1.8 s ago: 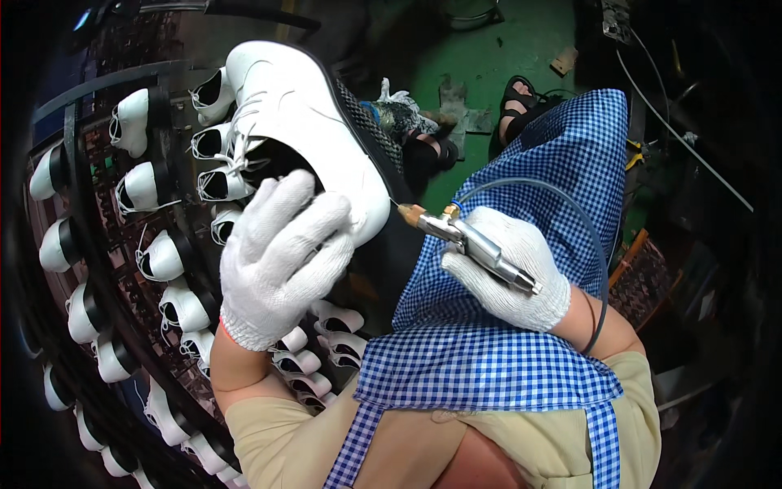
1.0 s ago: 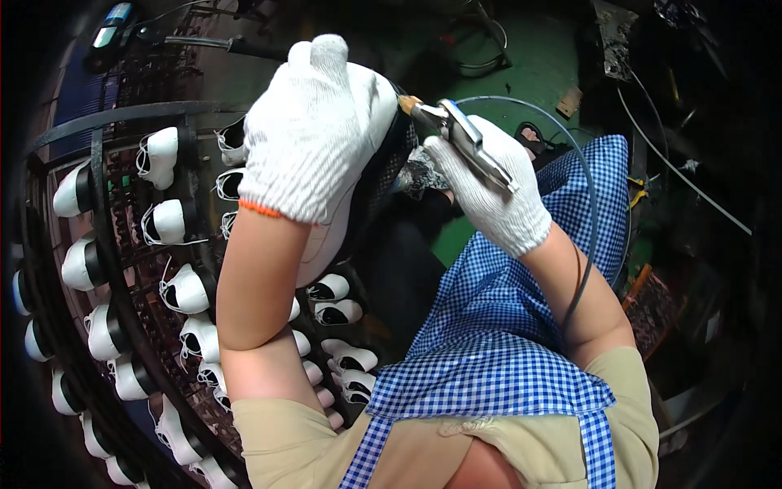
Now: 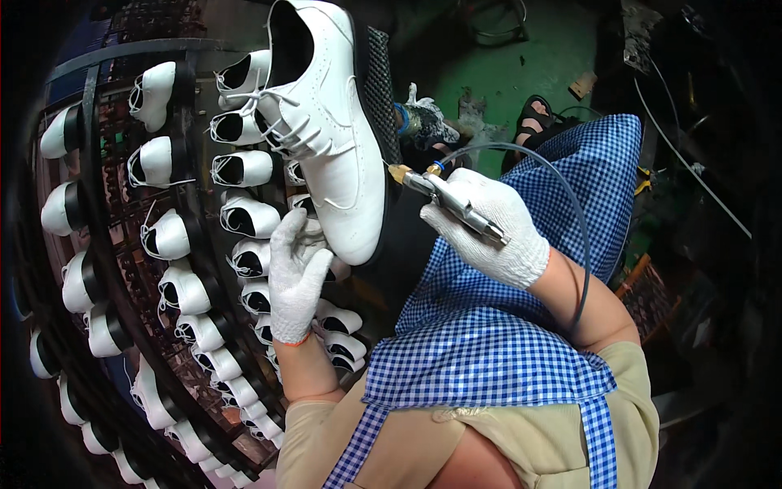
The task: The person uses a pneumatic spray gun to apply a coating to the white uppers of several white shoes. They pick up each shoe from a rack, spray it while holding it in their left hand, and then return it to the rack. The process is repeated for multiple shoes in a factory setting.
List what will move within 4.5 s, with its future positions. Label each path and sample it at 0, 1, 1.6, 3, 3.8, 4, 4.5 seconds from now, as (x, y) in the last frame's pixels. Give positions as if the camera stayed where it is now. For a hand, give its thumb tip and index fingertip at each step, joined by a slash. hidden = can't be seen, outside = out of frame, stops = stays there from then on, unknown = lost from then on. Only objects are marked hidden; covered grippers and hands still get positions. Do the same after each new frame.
pneumatic spray gun: (455, 203) (547, 220) (469, 76) (477, 150) (482, 89) (477, 67) (523, 38)
white lace-up shoe: (328, 134) (357, 122) (348, 105) (336, 117) (318, 361) (322, 339) (274, 342)
white lace-up shoe: hidden hidden hidden hidden (310, 336) (310, 336) (341, 297)
black mesh turntable: (379, 98) hidden (400, 98) (366, 141) (366, 141) (366, 141) (385, 83)
left hand: (327, 252)/(305, 214) (438, 171)/(445, 103) (396, 21)/(382, 2) (278, 15)/(252, 7) (374, 376)/(368, 374) (374, 328)/(374, 325) (364, 275)/(350, 283)
right hand: (425, 218)/(431, 202) (523, 230)/(533, 217) (438, 86)/(447, 80) (456, 165)/(465, 143) (452, 93)/(472, 60) (441, 79)/(465, 44) (496, 55)/(510, 22)

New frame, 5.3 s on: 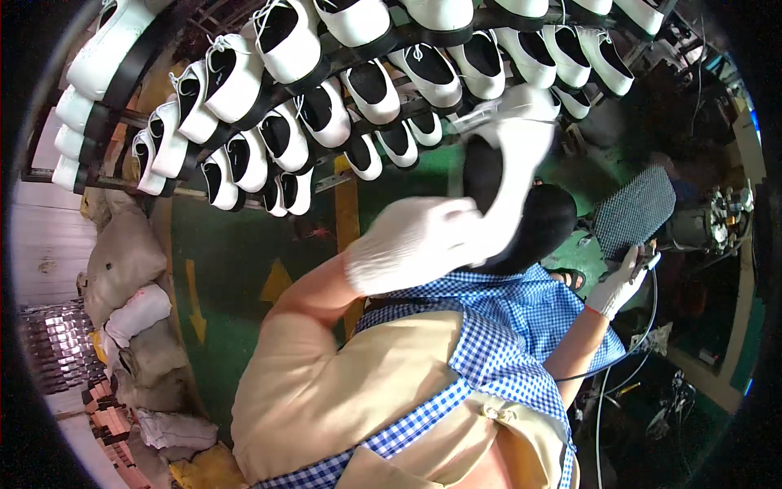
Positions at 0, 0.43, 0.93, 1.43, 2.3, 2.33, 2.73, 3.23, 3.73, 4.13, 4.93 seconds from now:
pneumatic spray gun: (645, 259) (635, 248) (622, 272) (598, 295) (618, 288) (617, 290) (591, 317) (600, 341) (650, 297) (646, 289) (606, 281)
white lace-up shoe: (507, 171) (642, 169) (700, 235) (637, 192) (635, 184) (635, 185) (642, 206) (671, 261) (663, 241) (646, 222) (613, 173)
black mesh turntable: (633, 210) (640, 219) (648, 229) (648, 229) (648, 229) (648, 229) (642, 234) (655, 248) (637, 240) (626, 228) (633, 217)
left hand: (478, 255)/(474, 241) (605, 244)/(606, 233) (603, 267)/(636, 257) (561, 214)/(592, 214) (564, 216)/(606, 231) (565, 216)/(606, 233) (596, 240)/(622, 261) (642, 281)/(667, 300) (687, 256)/(701, 241) (685, 229)/(695, 221) (542, 182)/(569, 160)
right hand: (637, 249)/(651, 245) (627, 237)/(634, 227) (610, 262)/(617, 262) (593, 285)/(595, 282) (619, 278)/(609, 280) (617, 281)/(607, 283) (588, 314)/(582, 315) (599, 333)/(597, 332) (650, 286)/(644, 285) (648, 276)/(647, 274) (601, 271)/(604, 272)

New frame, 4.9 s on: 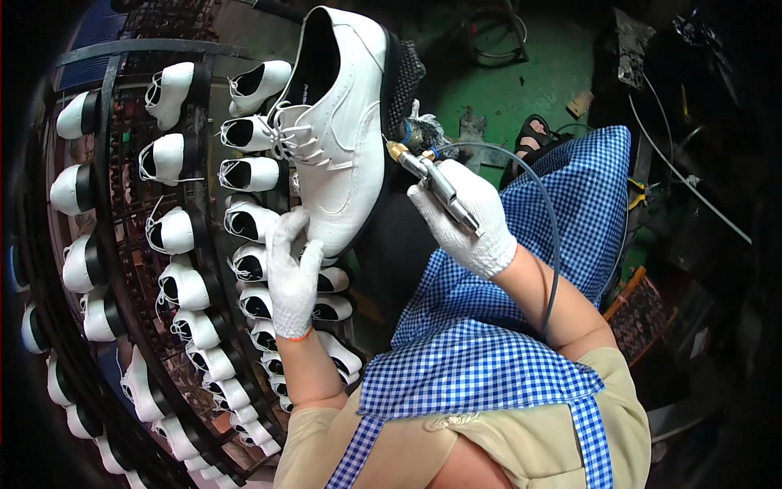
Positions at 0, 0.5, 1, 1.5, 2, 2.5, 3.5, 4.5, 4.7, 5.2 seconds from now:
pneumatic spray gun: (434, 183) (473, 231) (518, 259) (536, 167) (472, 82) (405, 154) (505, 142) (495, 43) (499, 41) (477, 55)
white lace-up shoe: (336, 132) (344, 149) (362, 133) (379, 95) (360, 107) (316, 139) (334, 124) (341, 319) stops
black mesh turntable: (404, 86) (370, 76) (349, 75) (379, 93) (402, 107) (368, 133) (386, 111) stops
left hand: (314, 245)/(299, 214) (351, 266)/(360, 244) (401, 239)/(430, 191) (454, 122)/(446, 64) (407, 41)/(407, 19) (343, 29)/(307, 26) (341, 229)/(331, 212) (361, 319)/(360, 314) (357, 318)/(343, 318) (348, 354)/(352, 356)
right hand: (411, 197)/(418, 188) (449, 247)/(460, 234) (495, 273)/(505, 261) (508, 173)/(517, 164) (442, 87)/(449, 78) (387, 161)/(394, 146) (476, 150)/(484, 137) (469, 55)/(480, 30) (475, 52)/(488, 22) (453, 68)/(468, 36)

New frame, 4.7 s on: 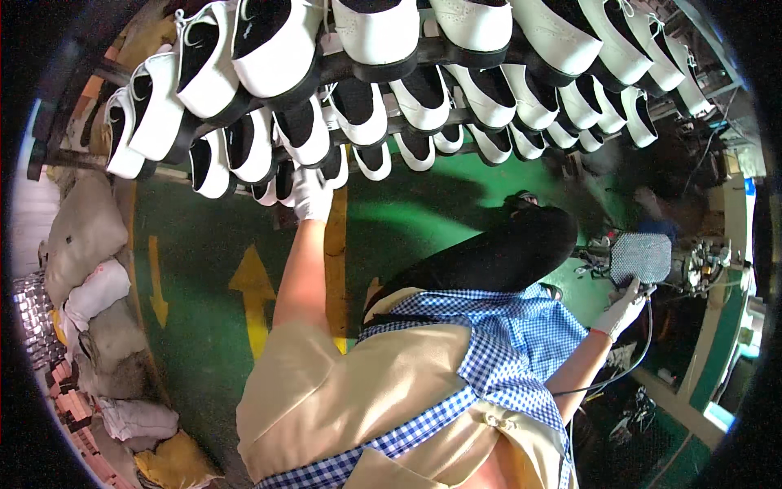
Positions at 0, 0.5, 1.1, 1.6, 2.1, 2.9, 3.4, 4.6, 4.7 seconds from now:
pneumatic spray gun: (640, 291) (638, 284) (619, 275) (625, 301) (635, 334) (622, 341) (589, 281) (617, 317) (616, 317)
white lace-up shoe: (287, 185) (286, 185) (618, 208) (664, 260) (661, 257) (661, 257) (654, 255) (659, 270) (659, 270)
black mesh turntable: (640, 258) (640, 258) (627, 245) (631, 275) stops
left hand: (324, 180)/(317, 164) (289, 197)/(282, 200) (561, 246)/(566, 245) (626, 292)/(642, 285) (615, 341)/(615, 333) (603, 334)/(594, 354) (596, 258)/(621, 262) (599, 267)/(624, 288) (599, 267)/(625, 288)
right hand: (637, 280)/(647, 280) (635, 274)/(644, 273) (611, 267)/(625, 263) (617, 288)/(624, 290) (630, 317)/(640, 327) (618, 321)/(635, 334) (579, 287)/(584, 291) (618, 311)/(614, 306) (617, 312)/(613, 307)

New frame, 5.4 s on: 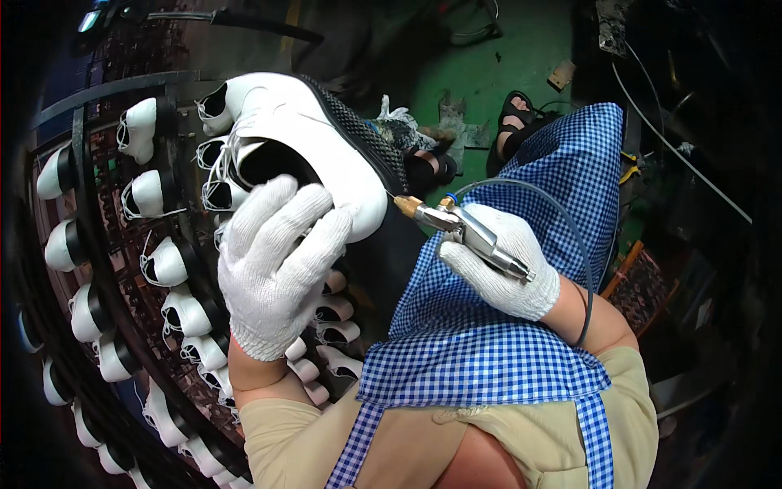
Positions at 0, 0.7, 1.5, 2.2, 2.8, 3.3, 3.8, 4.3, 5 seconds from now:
pneumatic spray gun: (464, 232) (471, 119) (423, 205) (516, 255) (498, 98) (413, 98) (393, 163) (462, 141) (440, 69)
white lace-up shoe: (305, 153) (347, 94) (307, 156) (321, 159) (337, 101) (306, 126) (295, 136) (304, 143) (357, 350)
black mesh turntable: (364, 137) (397, 121) (357, 112) (320, 99) (335, 139) (346, 169) (351, 150) (344, 158) (344, 158)
left hand: (325, 250)/(342, 218) (355, 62)/(326, 37) (293, 247)/(281, 218) (375, 242)/(406, 213) (403, 73)/(383, 31) (348, 39)/(304, 20) (298, 28)/(252, 32) (229, 71)/(212, 58) (379, 383)/(379, 383)
right hand: (437, 256)/(454, 245) (437, 127)/(437, 124) (399, 226)/(409, 212) (488, 276)/(506, 266) (467, 103)/(472, 100) (384, 114)/(386, 105) (368, 179)/(374, 169) (436, 156)/(448, 142) (411, 79)/(425, 58)

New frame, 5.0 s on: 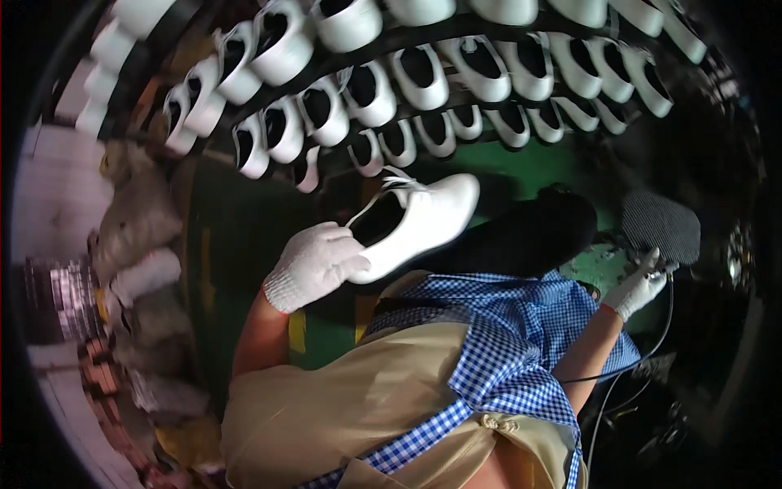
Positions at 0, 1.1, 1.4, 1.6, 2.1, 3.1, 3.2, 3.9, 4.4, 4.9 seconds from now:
pneumatic spray gun: (657, 269) (692, 286) (688, 285) (680, 275) (657, 268) (648, 307) (648, 306) (637, 321) (620, 358) (655, 356)
white lace-up shoe: (409, 226) (329, 157) (329, 157) (329, 157) hidden hidden hidden hidden hidden hidden
white lace-up shoe: (305, 170) (305, 175) (302, 175) (298, 207) (687, 174) (649, 173) (646, 169) (647, 173) (667, 207) (693, 261)
black mesh turntable: (660, 227) (691, 233) (686, 233) (676, 227) (676, 231) (688, 261) (688, 261) (683, 262) (690, 281) (686, 281)
left hand: (362, 266)/(356, 262) (314, 168)/(307, 170) (309, 194)/(305, 198) (295, 219)/(289, 220) (632, 196)/(632, 191) (620, 235)/(647, 257) (612, 236)/(648, 256) (614, 245)/(648, 271) (655, 289)/(682, 311) (703, 306)/(723, 309)
right hand: (657, 251)/(660, 253) (690, 270)/(697, 270) (686, 269)/(692, 267) (677, 263)/(682, 263) (652, 249)/(662, 250) (646, 305)/(638, 302) (648, 301)/(639, 299) (639, 315)/(627, 318) (619, 356)/(612, 355) (659, 344)/(652, 347)

